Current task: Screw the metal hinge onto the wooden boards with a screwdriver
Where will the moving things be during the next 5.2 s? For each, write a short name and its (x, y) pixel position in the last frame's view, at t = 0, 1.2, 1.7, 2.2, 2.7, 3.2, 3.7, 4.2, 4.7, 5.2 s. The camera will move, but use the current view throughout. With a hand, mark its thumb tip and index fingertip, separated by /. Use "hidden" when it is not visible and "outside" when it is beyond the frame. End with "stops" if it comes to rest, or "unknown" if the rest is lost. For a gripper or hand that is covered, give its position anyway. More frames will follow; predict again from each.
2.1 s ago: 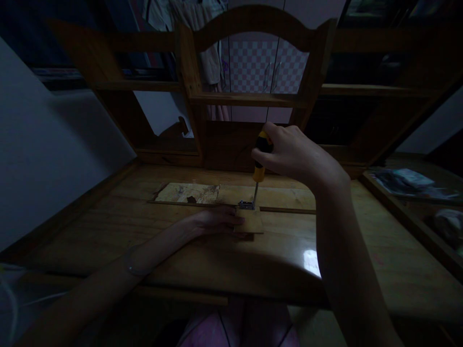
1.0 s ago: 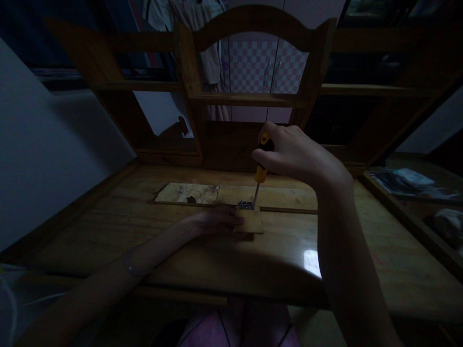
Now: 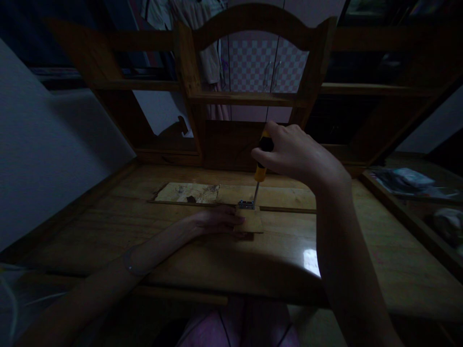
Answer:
right hand: (256, 150)/(264, 144) (258, 143)/(259, 145) (255, 153)/(254, 147) (254, 148)/(255, 143) (253, 149)/(254, 145) (256, 147)/(259, 142) (254, 151)/(254, 141) (253, 143)/(264, 142) (259, 142)/(264, 143) (264, 141)/(264, 141)

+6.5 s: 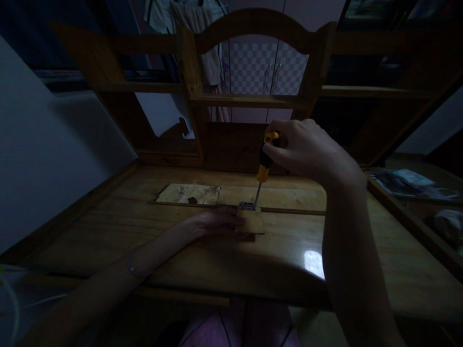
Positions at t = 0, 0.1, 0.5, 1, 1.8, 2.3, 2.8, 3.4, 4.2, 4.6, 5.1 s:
right hand: (268, 145)/(268, 140) (268, 145)/(268, 141) (267, 145)/(268, 141) (269, 144)/(269, 140) (266, 144)/(270, 141) (267, 145)/(263, 132) (270, 144)/(263, 131) (272, 141)/(268, 136) (266, 144)/(267, 132) (267, 145)/(263, 134) (268, 145)/(262, 134)

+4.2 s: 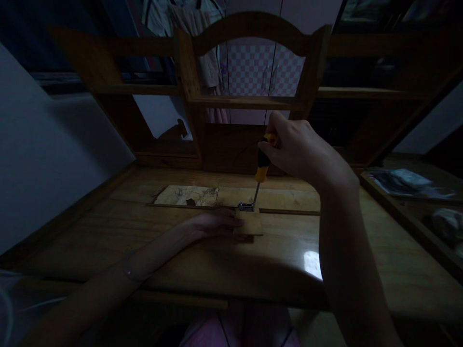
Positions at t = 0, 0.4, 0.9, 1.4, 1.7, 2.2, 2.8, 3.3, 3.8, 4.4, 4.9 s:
right hand: (264, 145)/(265, 133) (264, 146)/(260, 135) (265, 146)/(260, 135) (261, 146)/(259, 136) (254, 146)/(263, 145) (254, 146)/(258, 142) (258, 147)/(259, 142) (254, 146)/(260, 142) (252, 149)/(258, 147) (250, 149)/(259, 144) (256, 153)/(261, 145)

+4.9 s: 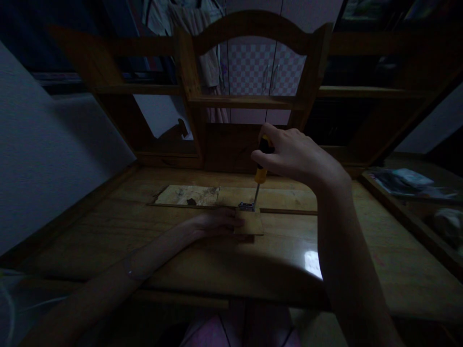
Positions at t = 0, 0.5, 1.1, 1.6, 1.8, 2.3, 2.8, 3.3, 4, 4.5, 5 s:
right hand: (256, 153)/(261, 145) (253, 152)/(261, 146) (252, 149)/(263, 147) (251, 151)/(252, 150) (250, 153)/(253, 151) (253, 150)/(262, 144) (255, 149)/(265, 145) (250, 149)/(257, 141) (256, 149)/(258, 145) (250, 151)/(260, 143) (255, 150)/(262, 145)

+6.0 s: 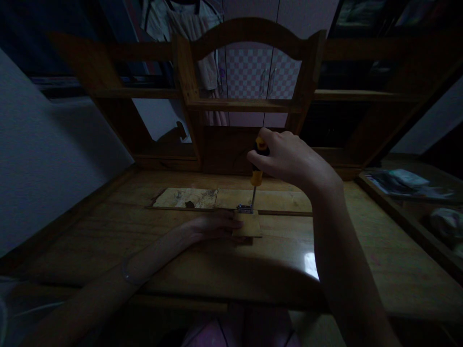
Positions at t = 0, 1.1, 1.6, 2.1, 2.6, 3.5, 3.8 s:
right hand: (251, 153)/(259, 149) (251, 152)/(260, 148) (251, 151)/(260, 149) (249, 150)/(260, 148) (251, 158)/(245, 142) (249, 151)/(253, 147) (251, 149)/(257, 148)

